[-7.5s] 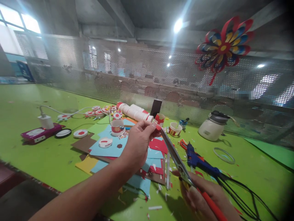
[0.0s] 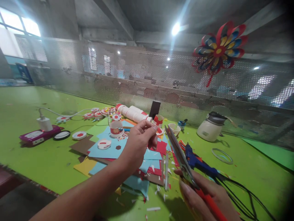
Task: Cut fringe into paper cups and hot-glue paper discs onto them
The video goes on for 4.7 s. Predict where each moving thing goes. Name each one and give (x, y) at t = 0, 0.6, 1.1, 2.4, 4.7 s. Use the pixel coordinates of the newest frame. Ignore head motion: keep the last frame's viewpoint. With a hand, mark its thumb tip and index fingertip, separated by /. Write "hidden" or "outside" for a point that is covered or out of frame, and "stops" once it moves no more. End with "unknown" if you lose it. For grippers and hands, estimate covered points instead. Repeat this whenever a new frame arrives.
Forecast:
large scissors with red and yellow handles: (187, 173) (185, 174) (193, 163) (203, 163) (204, 159)
small red paper strip: (158, 131) (161, 133) (165, 140) (181, 173) hidden
left hand: (158, 126)/(156, 132) (160, 130)/(159, 133) (168, 136)/(162, 138) (185, 158)/(186, 176) (156, 147)/(149, 151)
right hand: (182, 183)/(177, 177) (180, 181)/(175, 178) (187, 173)/(180, 164) (192, 174)/(188, 157) (192, 165)/(190, 163)

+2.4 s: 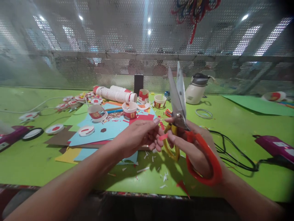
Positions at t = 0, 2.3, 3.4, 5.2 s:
large scissors with red and yellow handles: (180, 122) (181, 118) (160, 127) hidden
small red paper strip: (163, 137) hidden hidden (111, 136)
left hand: (162, 122)/(165, 137) (132, 120)/(126, 125) (85, 132)/(85, 133) (75, 134)/(81, 132)
right hand: (170, 135)/(166, 121) (171, 126)/(169, 126) (154, 138)/(153, 131) unknown

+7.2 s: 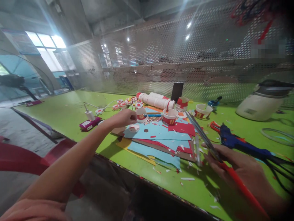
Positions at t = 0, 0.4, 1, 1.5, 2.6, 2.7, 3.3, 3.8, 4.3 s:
large scissors with red and yellow handles: (215, 155) (219, 148) (248, 137) (245, 140) (253, 148) (250, 147) (220, 149) stops
small red paper strip: (136, 118) (177, 116) (227, 141) (225, 148) (220, 146) (218, 145) (188, 110) stops
left hand: (137, 122)/(136, 123) (181, 117)/(177, 117) (225, 146)/(235, 147) (221, 154)/(237, 155) (227, 149)/(222, 150) (223, 146)/(219, 148) (188, 108)/(186, 110) (189, 109)/(188, 111) (188, 109)/(188, 112)
right hand: (210, 159)/(207, 149) (214, 153)/(208, 145) (235, 142)/(227, 138) (233, 147)/(223, 137) (229, 151)/(230, 139) (227, 151)/(228, 139) (216, 154)/(204, 146) (220, 155)/(203, 148) (216, 157)/(204, 150)

